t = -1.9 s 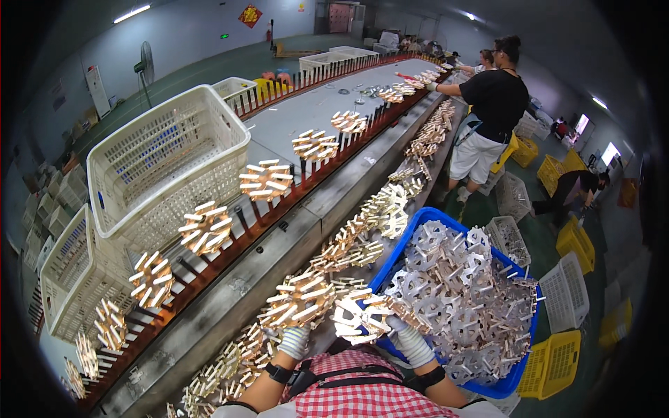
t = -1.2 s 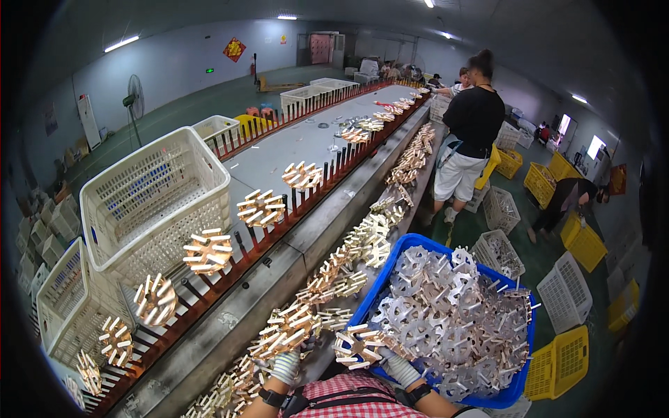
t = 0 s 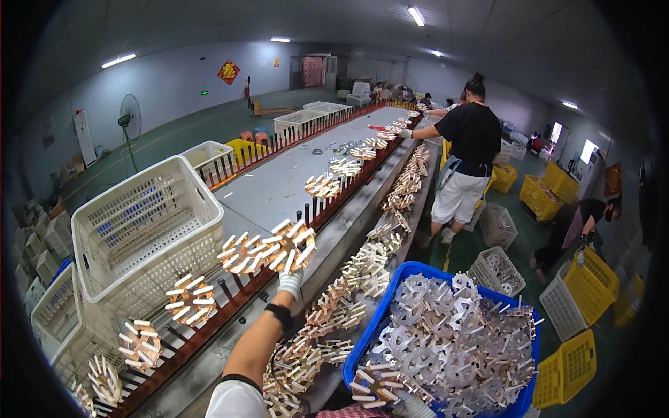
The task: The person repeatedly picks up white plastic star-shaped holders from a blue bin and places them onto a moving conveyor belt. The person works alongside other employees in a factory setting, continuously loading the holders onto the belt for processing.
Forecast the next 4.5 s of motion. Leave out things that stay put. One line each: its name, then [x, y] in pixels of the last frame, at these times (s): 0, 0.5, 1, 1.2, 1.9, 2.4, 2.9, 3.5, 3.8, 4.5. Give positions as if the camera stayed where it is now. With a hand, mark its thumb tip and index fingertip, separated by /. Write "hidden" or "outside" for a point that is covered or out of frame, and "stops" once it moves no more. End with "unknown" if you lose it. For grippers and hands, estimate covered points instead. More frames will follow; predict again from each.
star-shaped holder with white sticks: [290, 247] [263, 229] [239, 257] [190, 330] stops
star-shaped holder with white sticks: hidden hidden [384, 387] [389, 377] [345, 375] [314, 368] [302, 382] [338, 378] [347, 361] [338, 336]
star-shaped holder with white sticks: hidden hidden hidden hidden [403, 372] [431, 362] [414, 283] [403, 269] [409, 252] [443, 254]
left hand: [300, 256]/[296, 249] [268, 237]/[266, 233] [248, 266]/[243, 260] [283, 307]/[270, 290] [335, 399]/[343, 394] [321, 390]/[325, 382] [320, 393]/[317, 383] [350, 392]/[343, 385] [353, 375]/[347, 368] [346, 351]/[345, 343]

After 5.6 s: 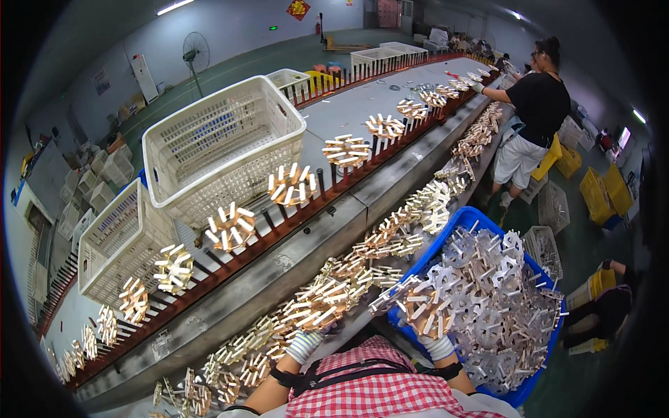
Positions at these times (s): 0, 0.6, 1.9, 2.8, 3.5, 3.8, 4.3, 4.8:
star-shaped holder with white sticks: [317, 305] [394, 276] [404, 227] [396, 216] [439, 212] [430, 215] [446, 193] [457, 177]
star-shaped holder with white sticks: [426, 308] [439, 279] [457, 215] [425, 209] [408, 187] [405, 188] [423, 168] [433, 158]
star-shaped holder with white sticks: [395, 296] hidden hidden [451, 207] hidden hidden hidden hidden
left hand: [323, 333]/[335, 315] [374, 273]/[376, 273] [394, 228]/[402, 221] [404, 228]/[395, 215] [439, 207]/[433, 194] [435, 216]/[420, 199] [441, 192]/[433, 175] [453, 161]/[447, 158]
right hand: [419, 313]/[414, 305] [421, 282]/[423, 267] [449, 213]/[439, 214] [440, 209]/[432, 210] [437, 214]/[424, 221] [434, 209]/[420, 215] [444, 188]/[429, 190] [454, 175]/[439, 175]

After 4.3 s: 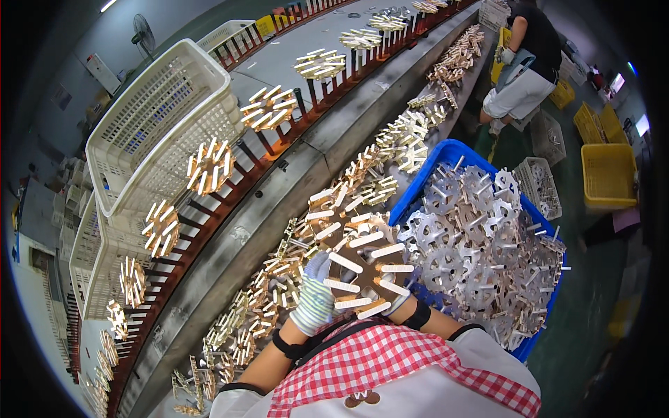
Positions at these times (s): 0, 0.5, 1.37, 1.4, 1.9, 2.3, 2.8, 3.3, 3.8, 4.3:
star-shaped holder with white sticks: [368, 274] [408, 218] [433, 147] [431, 149] [434, 150] [429, 161] [431, 155] [441, 129] [428, 100] [367, 46]
star-shaped holder with white sticks: [337, 214] [359, 187] [378, 155] [378, 155] [389, 150] [392, 149] [393, 142] [391, 132] [412, 110] [420, 128]
left hand: [353, 284]/[338, 257] [376, 240]/[367, 224] [398, 204]/[395, 192] [398, 204]/[394, 192] [410, 212]/[403, 185] [412, 211]/[404, 198] [401, 194]/[397, 174] [428, 165]/[413, 147] [408, 169]/[408, 156] [360, 88]/[354, 81]
right hand: [371, 254]/[347, 253] [395, 222]/[367, 221] [409, 186]/[380, 186] [409, 186]/[380, 186] [425, 180]/[394, 179] [426, 185]/[398, 186] [425, 178]/[400, 180] [430, 172]/[411, 172] [433, 122]/[419, 132] [439, 140]/[438, 143]

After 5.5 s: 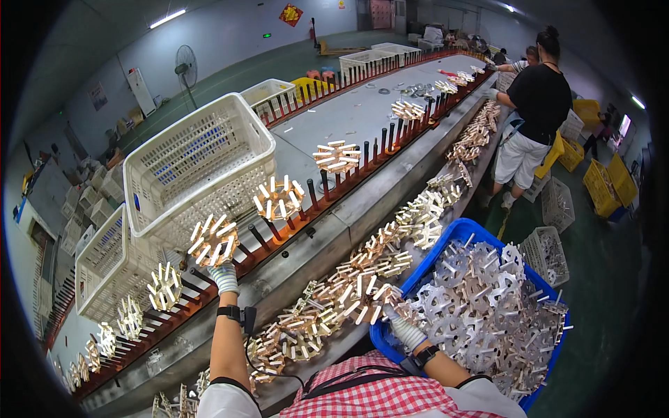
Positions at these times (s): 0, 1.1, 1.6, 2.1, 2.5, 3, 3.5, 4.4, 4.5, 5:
star-shaped holder with white sticks: [213, 240] [184, 264] [221, 216] [221, 216] [221, 216] [221, 216] [221, 216] [221, 216] [221, 216] hidden
star-shaped holder with white sticks: [368, 299] [442, 227] [456, 201] [462, 140] [414, 139] [341, 141] [324, 147] [417, 79] stops
star-shaped holder with white sticks: [402, 307] [497, 204] [502, 177] [513, 59] [523, 64] [530, 68] [524, 50] [518, 39] [509, 40] [403, 83]
left hand: [226, 253]/[222, 247] [194, 272]/[194, 275] [231, 266]/[216, 272] [415, 228]/[408, 216] [379, 163]/[383, 156] [330, 158]/[322, 149] [314, 168]/[304, 161] [482, 131]/[474, 124] [465, 118]/[459, 107] [372, 118]/[364, 116]
right hand: [384, 309]/[384, 308] [432, 261]/[425, 262] [443, 245]/[440, 244] [448, 195]/[437, 198] [477, 170]/[463, 176] [494, 161]/[484, 170] [488, 148]/[479, 154] [493, 138]/[484, 133] [499, 127]/[491, 126] [511, 141]/[507, 144]

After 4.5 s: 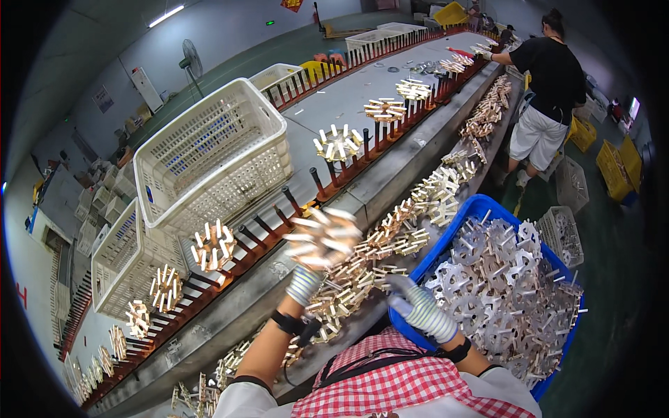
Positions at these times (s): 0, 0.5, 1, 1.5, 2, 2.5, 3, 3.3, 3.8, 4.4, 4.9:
star-shaped holder with white sticks: [322, 238] [234, 209] [214, 232] [189, 267] [163, 297] [163, 297] [163, 297] [163, 297] [163, 297] [163, 297] hidden
star-shaped holder with white sticks: hidden hidden hidden [421, 291] [431, 288] [426, 252] [407, 270] [393, 284] [390, 279] [251, 194] [229, 213]
left hand: [342, 259]/[336, 236] [239, 225]/[235, 218] [221, 242]/[217, 246] [203, 274]/[194, 266] [295, 289]/[290, 281] [358, 279]/[361, 264] [370, 278]/[366, 255] [384, 275]/[383, 260] [364, 306]/[370, 278] [273, 206]/[261, 197] [242, 217]/[232, 213]
right hand: [392, 300]/[391, 278] [453, 273]/[449, 268] [460, 262]/[460, 258] [407, 297]/[411, 293] [428, 288]/[436, 284] [441, 258]/[420, 254] [392, 302]/[389, 266] [418, 283]/[386, 274] [371, 311]/[367, 284] [427, 281]/[414, 280] [471, 276]/[460, 274]

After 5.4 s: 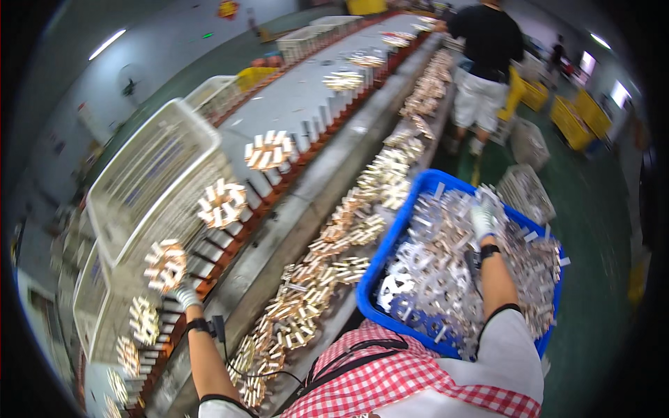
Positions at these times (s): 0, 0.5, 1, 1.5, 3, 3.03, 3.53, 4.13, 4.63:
star-shaped holder with white sticks: [165, 264] [152, 298] [136, 326] [138, 341] hidden hidden hidden hidden hidden
star-shaped holder with white sticks: [487, 203] [472, 213] [467, 208] [416, 234] [243, 341] [229, 346] [156, 298] [137, 306] [128, 330]
left hand: [179, 273]/[168, 268] [168, 297]/[157, 294] [158, 321]/[152, 319] [161, 333]/[152, 330] [148, 367]/[137, 357] [168, 370]/[153, 357] [184, 304]/[170, 294] [143, 302]/[134, 297] [153, 334]/[148, 334]
right hand: [476, 200]/[480, 193] [474, 193]/[478, 193] [490, 199]/[483, 201] [450, 216]/[444, 217] [298, 336]/[291, 309] [275, 346]/[269, 315] [222, 348]/[217, 341] [294, 283]/[294, 281] [295, 256]/[303, 256]

